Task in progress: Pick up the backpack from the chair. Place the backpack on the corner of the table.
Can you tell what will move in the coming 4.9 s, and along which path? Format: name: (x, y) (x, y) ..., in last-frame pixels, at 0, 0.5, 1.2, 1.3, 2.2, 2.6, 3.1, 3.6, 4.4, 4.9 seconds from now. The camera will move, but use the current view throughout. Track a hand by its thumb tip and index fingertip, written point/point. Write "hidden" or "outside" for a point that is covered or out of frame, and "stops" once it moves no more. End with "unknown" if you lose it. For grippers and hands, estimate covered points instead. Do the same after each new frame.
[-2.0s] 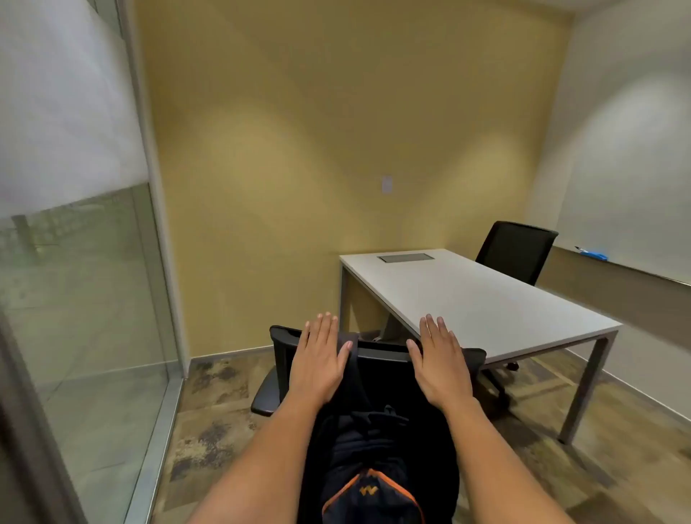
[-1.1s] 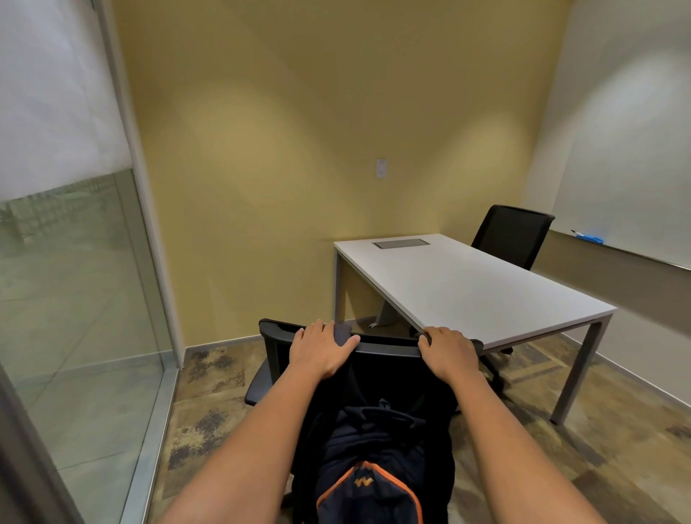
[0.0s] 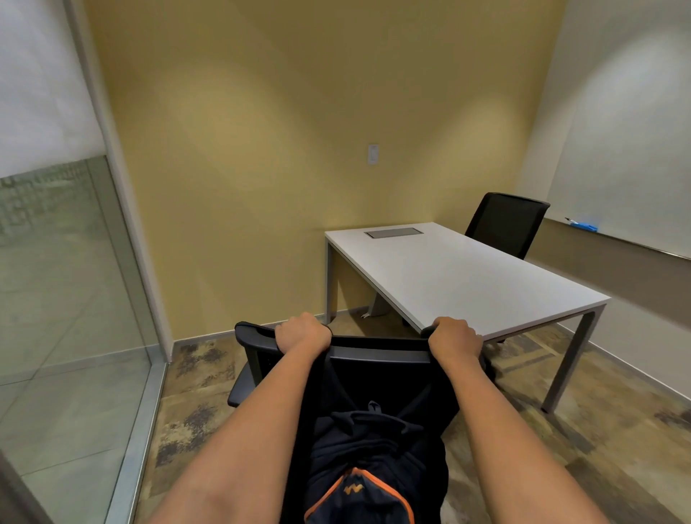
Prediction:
black backpack with orange trim: (357, 493) (361, 496) (327, 512) (325, 516) outside outside outside (69, 330) (146, 258) (156, 217)
left hand: (315, 332)/(311, 334) (322, 332)/(285, 330) (305, 330)/(274, 331) (298, 330)/(272, 334) (254, 335)/(238, 349) (224, 271)/(226, 280) (55, 228)/(88, 248) (48, 210)/(45, 235) (111, 176)/(114, 191) (123, 164)/(128, 177)
right hand: (443, 333)/(437, 327) (492, 364)/(498, 359) (472, 393)/(479, 390) (472, 397)/(478, 395) (376, 387)/(376, 368) (215, 354)/(230, 368) (82, 240)/(93, 260) (50, 90)/(59, 108) (183, 216)/(194, 218) (199, 179)/(201, 186)

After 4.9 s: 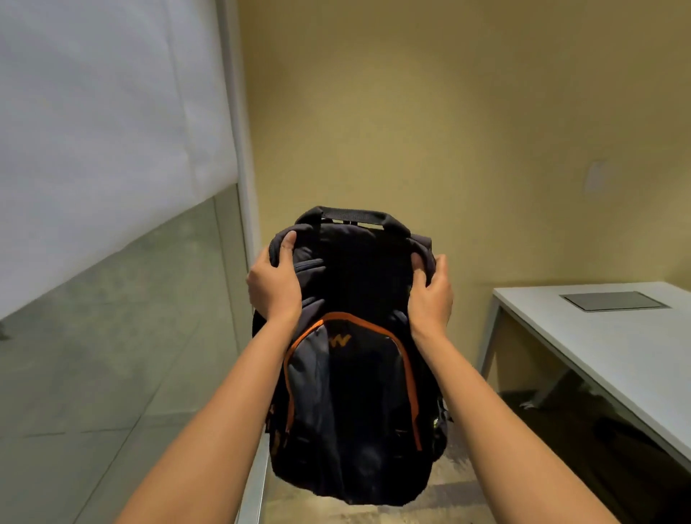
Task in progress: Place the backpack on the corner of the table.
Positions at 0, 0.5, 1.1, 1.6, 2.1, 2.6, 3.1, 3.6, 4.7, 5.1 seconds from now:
black backpack with orange trim: (351, 367) (408, 291) (463, 247) (503, 231) (546, 227) (560, 232) (555, 243) (551, 246) stops
left hand: (287, 230)/(290, 253) (381, 171)/(369, 192) (446, 159)/(438, 176) (491, 152)/(483, 166) (531, 157)/(523, 172) (548, 168)/(541, 179) (540, 186)/(531, 184) (545, 210)/(542, 195) (541, 212)/(538, 197) (528, 232)/(526, 221)
right hand: (420, 257)/(420, 270) (474, 194)/(476, 208) (521, 176)/(524, 187) (559, 165)/(563, 175) (593, 165)/(596, 175) (602, 174)/(603, 183) (595, 194)/(596, 198) (583, 217)/(600, 213) (581, 227)/(596, 223) (568, 242)/(586, 238)

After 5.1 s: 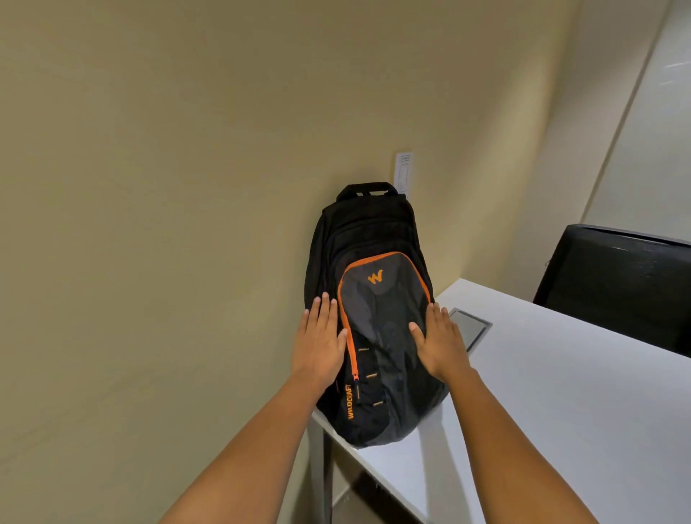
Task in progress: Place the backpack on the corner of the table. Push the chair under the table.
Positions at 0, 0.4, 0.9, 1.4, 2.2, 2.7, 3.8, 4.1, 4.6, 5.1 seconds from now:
left hand: (343, 323)/(330, 294) (346, 397)/(334, 360) (412, 523)/(386, 458) outside unknown
right hand: (413, 322)/(432, 302) (422, 399)/(447, 371) outside/(544, 478) outside unknown

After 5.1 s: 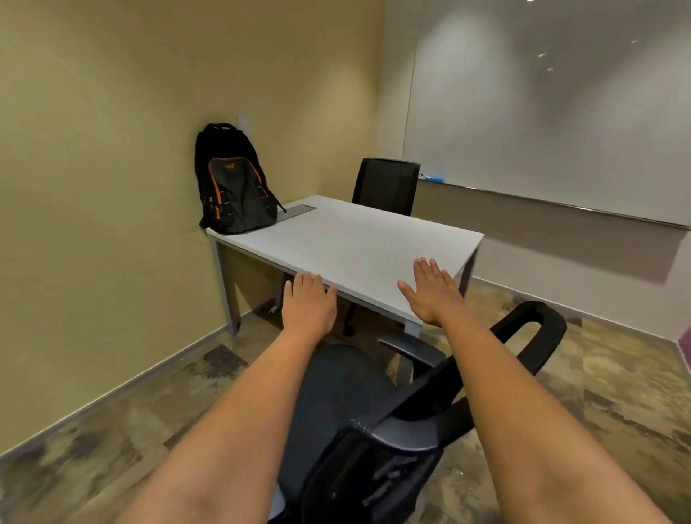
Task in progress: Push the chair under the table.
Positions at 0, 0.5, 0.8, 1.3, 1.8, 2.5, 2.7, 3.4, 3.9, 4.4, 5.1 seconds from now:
black office chair: (373, 448) (373, 448) (373, 448) (386, 424) (381, 426) (388, 451) (397, 465) (389, 479) (361, 465) (321, 436) (274, 386)
left hand: (332, 284)/(316, 272) (379, 317)/(353, 314) (409, 327)/(380, 336) (429, 349)/(406, 370) (426, 349)/(396, 370) (439, 404)/(400, 421) (453, 414)/(414, 428) (452, 409)/(414, 430) (438, 393)/(424, 444) (345, 349)/(336, 386) (235, 292)/(232, 318)
right hand: (401, 281)/(418, 259) (450, 313)/(454, 292) (475, 320)/(467, 307) (492, 324)/(473, 338) (487, 321)/(475, 341) (506, 373)/(532, 404) (525, 381)/(552, 414) (518, 379)/(521, 402) (465, 362)/(466, 383) (387, 330)/(412, 354) (292, 284)/(304, 302)

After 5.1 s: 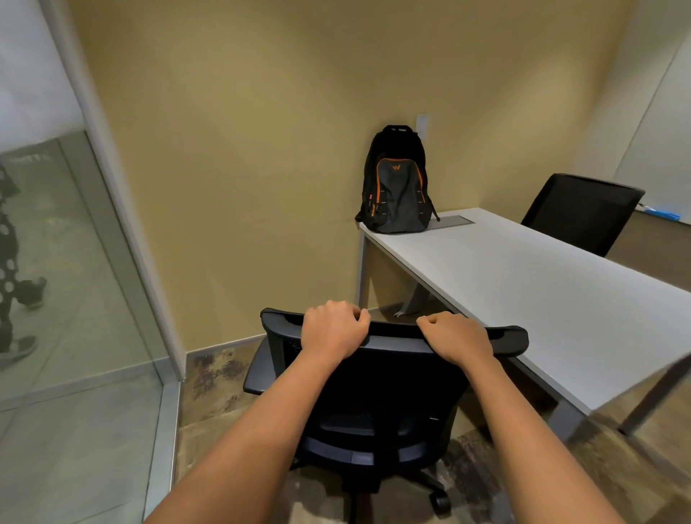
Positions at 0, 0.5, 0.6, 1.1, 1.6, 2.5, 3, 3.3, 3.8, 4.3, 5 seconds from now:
black office chair: (378, 400) (379, 326) (379, 317) (366, 284) (347, 273) (344, 296) (356, 289) (369, 283) (395, 273) (405, 264) (412, 255)
left hand: (364, 305)/(354, 330) (371, 259)/(362, 279) (370, 253)/(362, 273) (367, 230)/(358, 246) (355, 224)/(344, 238) (361, 240)/(357, 252) (373, 233)/(369, 246) (386, 230)/(378, 243) (408, 223)/(406, 235) (421, 218)/(419, 230) (432, 212)/(431, 223)
right hand: (426, 314)/(434, 341) (421, 269)/(427, 286) (420, 262)/(425, 278) (408, 240)/(411, 256) (391, 237)/(390, 248) (396, 261)/(389, 274) (408, 255)/(399, 269) (422, 251)/(412, 265) (440, 240)/(431, 255) (452, 236)/(443, 250) (458, 229)/(448, 240)

